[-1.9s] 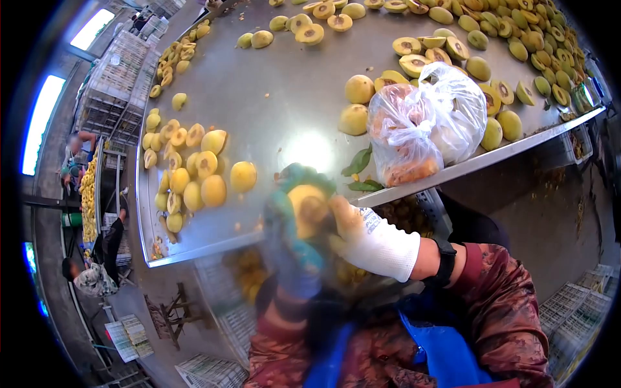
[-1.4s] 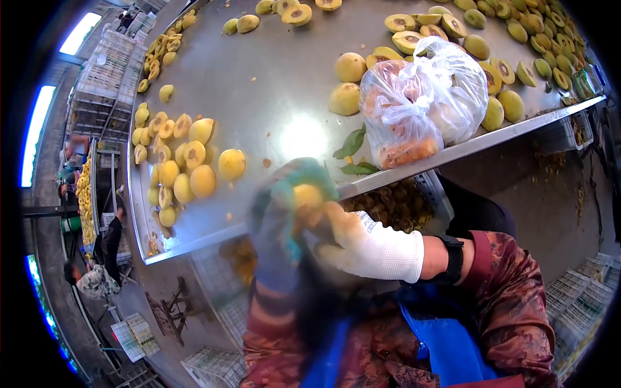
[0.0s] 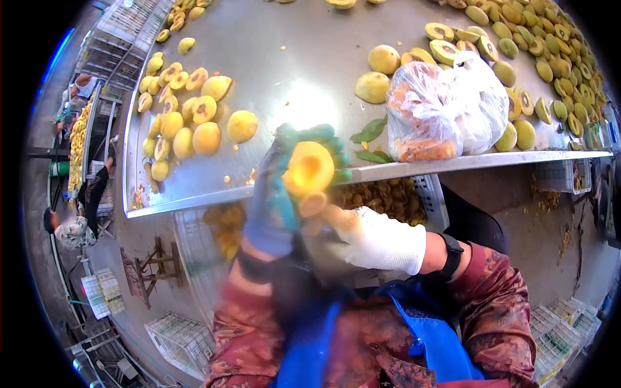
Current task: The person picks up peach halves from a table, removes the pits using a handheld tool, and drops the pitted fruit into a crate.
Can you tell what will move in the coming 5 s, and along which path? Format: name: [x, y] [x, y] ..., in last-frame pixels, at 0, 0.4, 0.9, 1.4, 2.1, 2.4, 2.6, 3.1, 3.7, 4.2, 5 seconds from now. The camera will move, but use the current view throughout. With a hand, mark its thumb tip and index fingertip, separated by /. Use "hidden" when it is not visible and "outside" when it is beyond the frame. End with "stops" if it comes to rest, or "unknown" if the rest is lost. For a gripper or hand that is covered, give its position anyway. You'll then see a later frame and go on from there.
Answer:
pitting tool with dark handle: [325, 231] [327, 219] [330, 204] [332, 186] [339, 186] [355, 170] [349, 175] [336, 186] [331, 205] [328, 217] [330, 227]
yellow peach half: [310, 169] [195, 215] hidden hidden hidden hidden hidden hidden hidden hidden hidden
yellow peach half: [242, 126] [242, 126] [246, 119] [284, 160] [308, 166] [329, 166] [327, 165] [313, 171] [310, 183] [328, 187] [316, 193]
left hand: [280, 131]/[325, 133] [201, 208]/[189, 192] [254, 128]/[245, 106] [233, 131]/[291, 121] [263, 139]/[308, 124] [306, 157]/[327, 130] [311, 163]/[324, 136] [265, 149]/[308, 126] [303, 188]/[290, 157] [323, 161]/[340, 163] [335, 190]/[341, 178]
right hand: [334, 245]/[327, 230] [366, 237]/[353, 225] [334, 253]/[333, 232] [328, 203]/[333, 176] [340, 201]/[341, 171] [355, 173]/[351, 147] [343, 191]/[342, 171] [333, 200]/[340, 181] [325, 216]/[327, 188] [325, 234]/[331, 206] [324, 256]/[328, 246]

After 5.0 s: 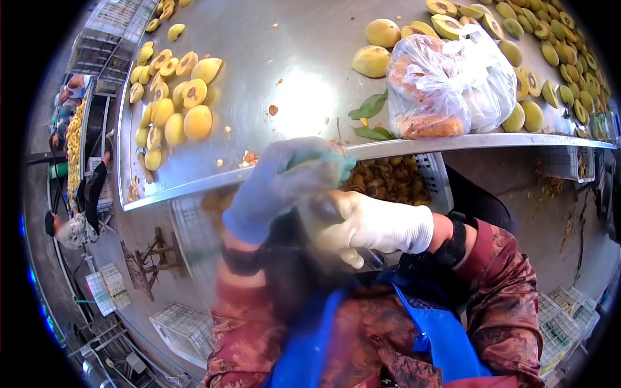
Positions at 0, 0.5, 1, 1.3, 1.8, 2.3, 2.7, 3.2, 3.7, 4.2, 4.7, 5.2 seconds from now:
pitting tool with dark handle: [327, 210] [316, 212] [306, 214] [306, 208] [312, 208] [317, 209] [326, 171] [334, 164] [331, 190] [329, 192] [325, 211] [333, 220]
yellow peach half: [310, 173] [257, 151] [236, 193] [267, 189] hidden hidden hidden hidden hidden hidden hidden hidden
yellow peach half: [198, 122] [198, 122] [198, 122] [198, 122] [198, 122] [192, 118] [269, 144] [310, 147] [316, 158] [324, 153] [316, 169] [327, 171]
left hand: [331, 169]/[338, 156] [209, 125]/[264, 108] [188, 168]/[241, 153] [237, 179]/[257, 162] [201, 136]/[178, 114] [198, 118]/[194, 110] [214, 127]/[270, 106] [272, 137]/[302, 107] [287, 146]/[313, 118] [308, 151]/[314, 115] [329, 166]/[342, 143] [289, 153]/[332, 127]
right hand: [321, 242]/[326, 231] [358, 214]/[355, 208] [303, 238]/[299, 207] [322, 226]/[317, 207] [342, 226]/[335, 219] [318, 228]/[315, 201] [318, 196]/[324, 160] [335, 186]/[336, 151] [322, 213]/[328, 175] [322, 213]/[325, 179] [319, 238]/[322, 217] [329, 254]/[338, 254]

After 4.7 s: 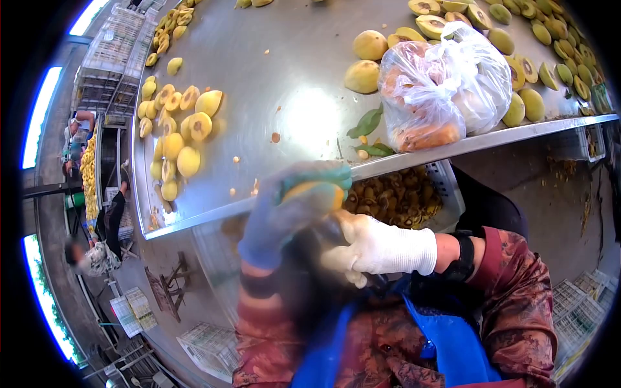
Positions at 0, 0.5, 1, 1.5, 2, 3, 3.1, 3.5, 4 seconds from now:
pitting tool with dark handle: [330, 233] [329, 244] [332, 241] [333, 238] [324, 238] [337, 180] [334, 185] [334, 205] [336, 215]
yellow peach half: [315, 196] [321, 201] [230, 213] hidden hidden hidden hidden hidden hidden
yellow peach half: [188, 161] [188, 161] [188, 161] [191, 157] [212, 167] [307, 172] [305, 173] [305, 183] [321, 185]
left hand: [325, 194]/[337, 169] [282, 191]/[324, 157] [188, 206]/[216, 179] [191, 166]/[173, 155] [205, 167]/[196, 157] [270, 173]/[299, 132] [268, 178]/[298, 133] [288, 193]/[297, 145] [301, 171]/[327, 144]
right hand: [325, 259]/[328, 237] [328, 275]/[337, 274] [385, 227]/[383, 222] [352, 246]/[340, 237] [330, 254]/[322, 232] [336, 202]/[338, 173] [331, 204]/[333, 178] [329, 223]/[330, 186] [333, 243]/[329, 214]

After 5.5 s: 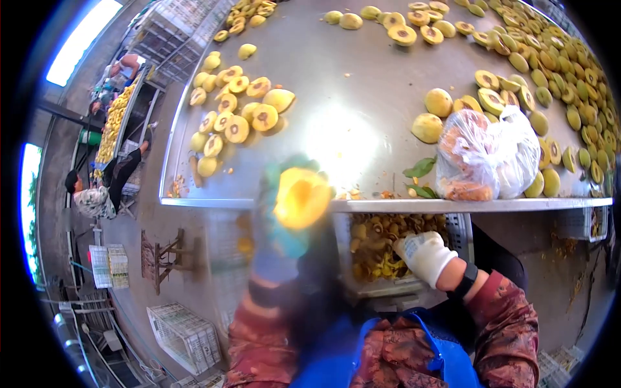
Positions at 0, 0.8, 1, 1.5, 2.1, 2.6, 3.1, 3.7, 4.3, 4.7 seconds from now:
pitting tool with dark handle: hidden hidden hidden [369, 217] [399, 201] [394, 211] [386, 226] [381, 235] [394, 245] [397, 248]
yellow peach half: [264, 117] [272, 125] [281, 140] [322, 161] [385, 179] [402, 186] [413, 197] [409, 204] [398, 209] [398, 211]
left hand: [263, 177]/[296, 161] [268, 130]/[268, 112] [280, 146]/[275, 128] [302, 138]/[327, 135] [346, 157]/[376, 148] [379, 182]/[384, 159] [395, 179]/[404, 174] [393, 191]/[402, 186] [405, 214]/[412, 204] [401, 218]/[407, 202]
right hand: [408, 253]/[403, 250] [378, 261]/[379, 258] [372, 262]/[367, 256] [378, 254]/[372, 225] [389, 212]/[401, 195] [392, 218]/[393, 208] [379, 244]/[385, 215] [372, 255]/[372, 240] [391, 273]/[396, 273] [394, 275]/[392, 275]

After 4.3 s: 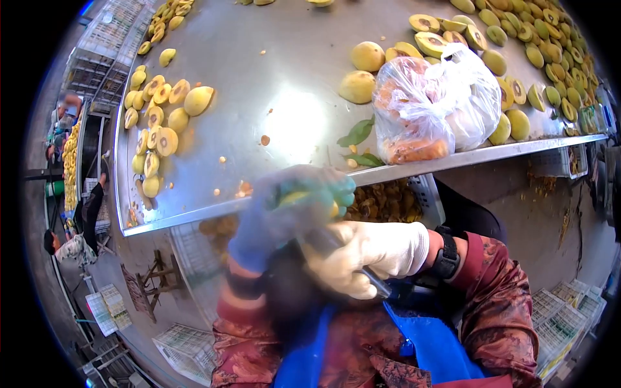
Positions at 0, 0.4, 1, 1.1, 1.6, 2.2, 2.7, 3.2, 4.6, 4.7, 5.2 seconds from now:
pitting tool with dark handle: [323, 241] [324, 246] hidden hidden hidden hidden [322, 223] [348, 171] [322, 207] [319, 209] [320, 222]
yellow peach half: [309, 202] [310, 203] [228, 186] [194, 212] hidden hidden hidden hidden hidden hidden hidden
large pointed peach half: [199, 100] [199, 100] [199, 100] [199, 100] [199, 100] [206, 114] [200, 165] [303, 144] [307, 176] [309, 177] [320, 186]
left hand: [326, 202]/[336, 185] [323, 208]/[327, 186] [174, 170]/[230, 141] [153, 213]/[186, 178] [193, 119]/[178, 96] [212, 120]/[204, 108] [158, 167]/[196, 144] [254, 149]/[288, 109] [267, 184]/[287, 142] [279, 188]/[287, 145] [299, 192]/[315, 157]
right hand: [326, 275]/[334, 271] [325, 279]/[327, 276] [369, 225]/[363, 221] [366, 227]/[358, 223] [348, 233]/[340, 225] [343, 239]/[339, 229] [330, 251]/[319, 224] [325, 184]/[330, 162] [316, 218]/[311, 190] [312, 216]/[311, 188] [315, 242]/[319, 209]

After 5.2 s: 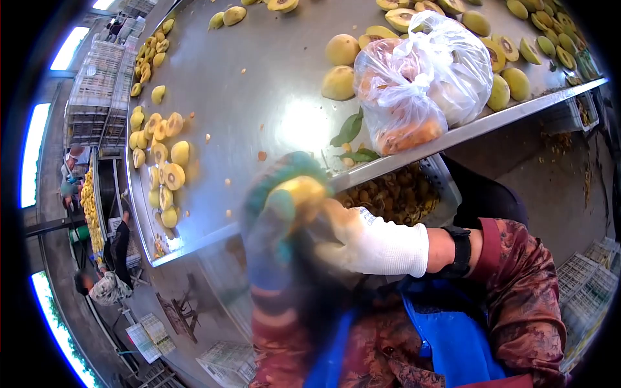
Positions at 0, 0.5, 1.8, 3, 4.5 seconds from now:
pitting tool with dark handle: [319, 228] [316, 226] [313, 229] [304, 226] [340, 252]
large pointed peach half: [300, 197] [297, 193] [298, 195] [284, 182] hidden
left hand: [278, 208]/[296, 168] [280, 198]/[289, 167] [294, 191]/[299, 167] [241, 175]/[271, 147] [203, 272]/[187, 258]
right hand: [316, 249]/[318, 215] [314, 245]/[314, 212] [308, 256]/[305, 238] [300, 251]/[302, 238] [353, 255]/[347, 247]

